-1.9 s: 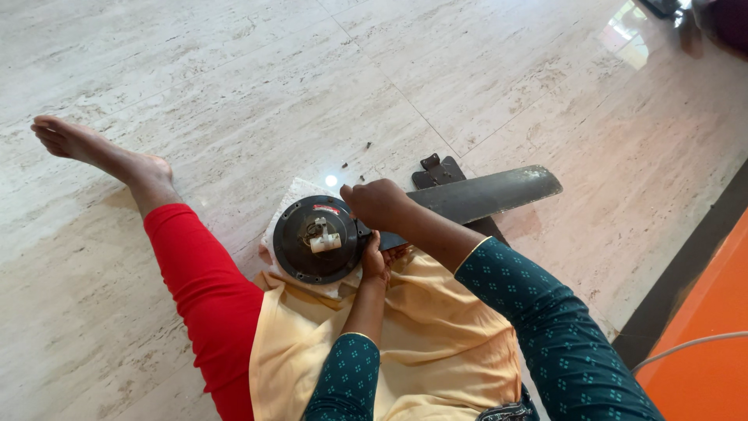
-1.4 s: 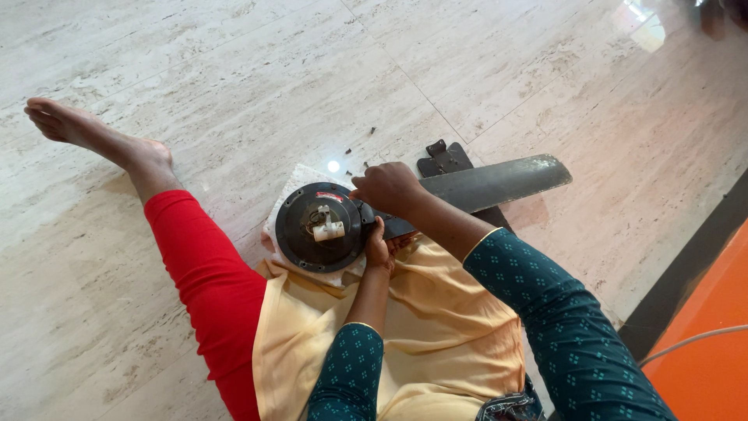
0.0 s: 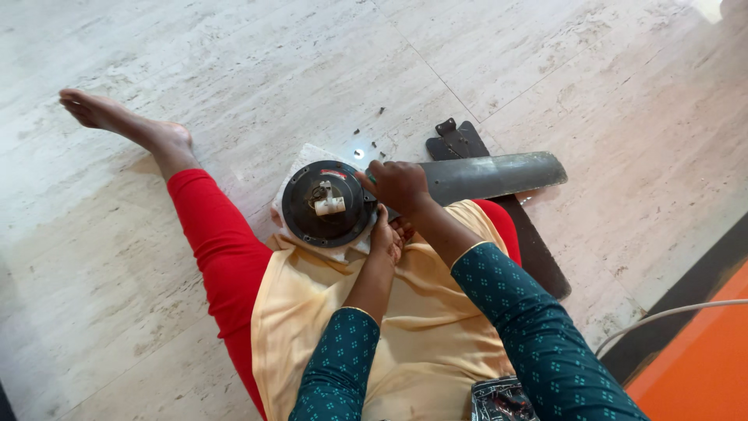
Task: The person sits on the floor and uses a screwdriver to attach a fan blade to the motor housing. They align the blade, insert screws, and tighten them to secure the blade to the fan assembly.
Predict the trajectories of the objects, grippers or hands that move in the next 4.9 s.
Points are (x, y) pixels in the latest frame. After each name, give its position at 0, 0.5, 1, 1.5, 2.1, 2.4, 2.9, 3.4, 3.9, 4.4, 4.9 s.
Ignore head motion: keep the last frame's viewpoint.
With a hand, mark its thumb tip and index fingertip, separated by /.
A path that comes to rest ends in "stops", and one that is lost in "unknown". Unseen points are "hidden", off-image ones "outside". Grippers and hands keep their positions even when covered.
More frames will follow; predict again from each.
green-handled screwdriver: (370, 178) (421, 192) (423, 205) (420, 203) (419, 205) (417, 208) (412, 183) (397, 171) (391, 175) stops
left hand: (380, 205)/(407, 210) (516, 326)/(525, 313) (91, 79)/(44, 76) (99, 85)/(46, 79) (120, 87)/(52, 91) (129, 80)/(51, 87) (208, 125)/(109, 103) (396, 242)/(386, 218) (393, 244)/(380, 222) stops
right hand: (358, 174)/(381, 179) (430, 180)/(442, 187) (433, 181)/(440, 192) (430, 180)/(438, 191) (429, 182)/(436, 191) (427, 184)/(435, 193) (425, 176)/(429, 163) (406, 175)/(407, 164) (400, 178)/(396, 170) (402, 180)/(393, 176) (405, 179)/(395, 177)

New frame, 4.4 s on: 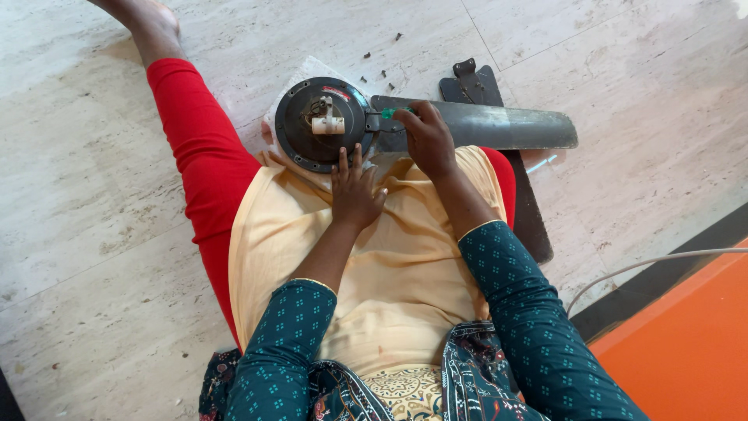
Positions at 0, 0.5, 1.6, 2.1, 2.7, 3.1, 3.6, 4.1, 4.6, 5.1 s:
green-handled screwdriver: (389, 113) (392, 111) (390, 114) (389, 112) (385, 111) (379, 99) (373, 105) (366, 99) stops
right hand: (405, 121)/(396, 115) (408, 121)/(398, 116) (395, 118)/(401, 104) (406, 120)/(394, 112) (400, 115)/(389, 104) (382, 90)/(392, 85) (366, 87)/(392, 93) (367, 92)/(370, 84) (365, 78)/(387, 64) (361, 90)/(375, 75)

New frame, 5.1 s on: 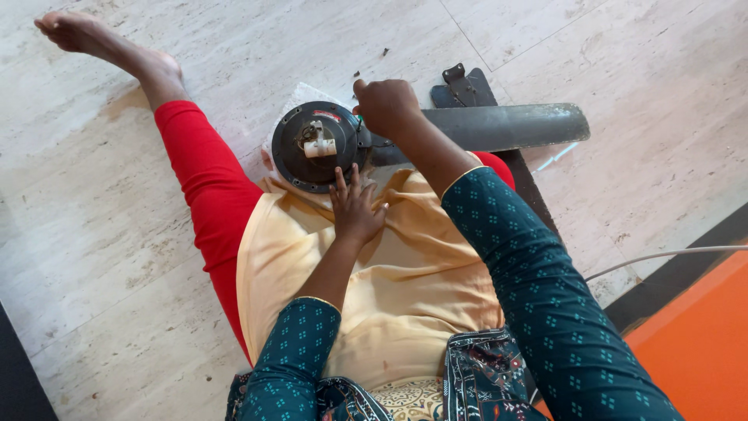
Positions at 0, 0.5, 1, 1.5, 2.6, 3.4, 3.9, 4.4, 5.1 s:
left hand: (385, 206)/(373, 185) (382, 209)/(372, 186) (384, 207)/(374, 186) (380, 205)/(370, 184) (378, 201)/(367, 179) (380, 202)/(369, 181) (383, 207)/(373, 185) (382, 206)/(372, 184) (378, 185)/(372, 152)
right hand: (353, 112)/(365, 96) (361, 120)/(365, 94) (348, 124)/(355, 108) (336, 114)/(352, 109) (354, 112)/(351, 98) (362, 118)/(359, 104) (360, 116)/(360, 116) (365, 117)/(366, 116) (364, 111)/(364, 107)

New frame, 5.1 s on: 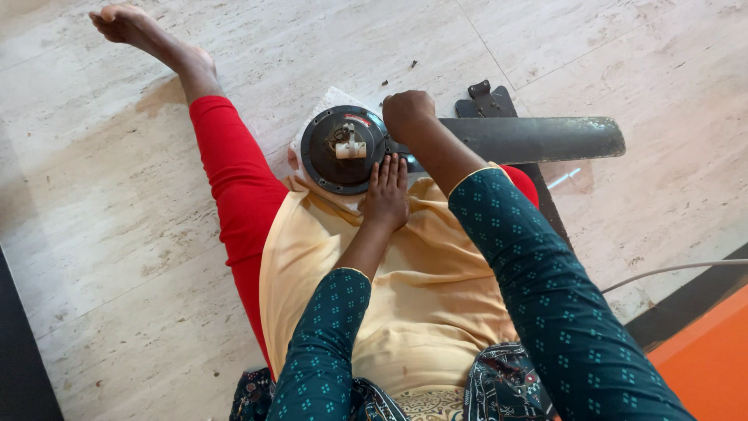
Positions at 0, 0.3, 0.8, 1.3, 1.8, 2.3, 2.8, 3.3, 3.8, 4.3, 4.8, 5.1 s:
green-handled screwdriver: (387, 131) (387, 132) hidden hidden hidden hidden hidden hidden hidden hidden (430, 88) (420, 108)
left hand: (403, 193)/(399, 159) (411, 200)/(400, 161) (410, 205)/(399, 165) (410, 201)/(401, 167) (409, 204)/(403, 170) (415, 209)/(405, 171) (415, 211)/(404, 172) (414, 211)/(405, 173) (413, 210)/(404, 173) (413, 213)/(406, 174) (417, 216)/(405, 177) (414, 218)/(400, 178)
right hand: (397, 119)/(396, 114) (390, 115)/(392, 116) (397, 128)/(398, 127) (387, 130)/(390, 128) (393, 134)/(395, 136) (387, 131)/(386, 129) (399, 134)/(400, 136) (395, 140)/(392, 135) (393, 144)/(396, 147) (402, 141)/(400, 138) (414, 111)/(432, 93) (417, 128)/(429, 117)

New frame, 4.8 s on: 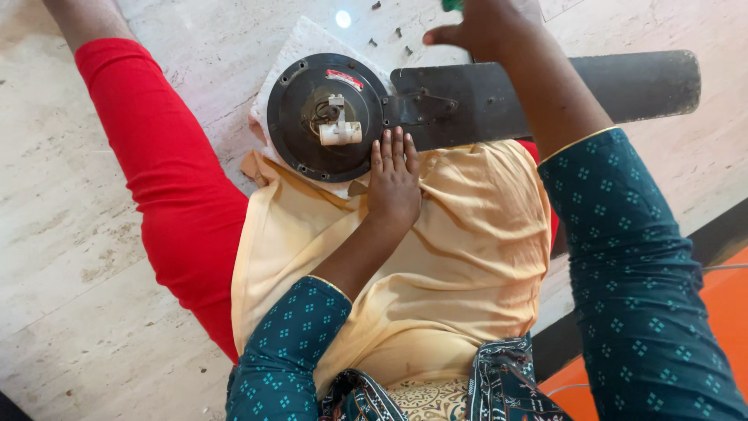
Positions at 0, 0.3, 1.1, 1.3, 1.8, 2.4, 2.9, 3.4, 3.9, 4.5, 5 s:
green-handled screwdriver: (451, 5) (425, 23) (398, 44) (401, 42) (396, 38) (399, 36) (388, 114) (386, 121) (384, 127) (380, 126) (379, 122)
dark grey fan blade: (540, 96) (539, 92) (529, 88) (532, 86) (530, 80) (536, 78) (540, 83) (544, 90) (544, 87) stops
right hand: (425, 41)/(452, 11) (418, 54)/(436, 37) (405, 53)/(409, 43) (407, 52)/(411, 42) (401, 47)/(408, 36) (401, 43)/(408, 31) (388, 125)/(390, 107) (390, 126)/(391, 114) (392, 126)/(391, 122) (389, 131)/(391, 122) (386, 128)/(387, 116)

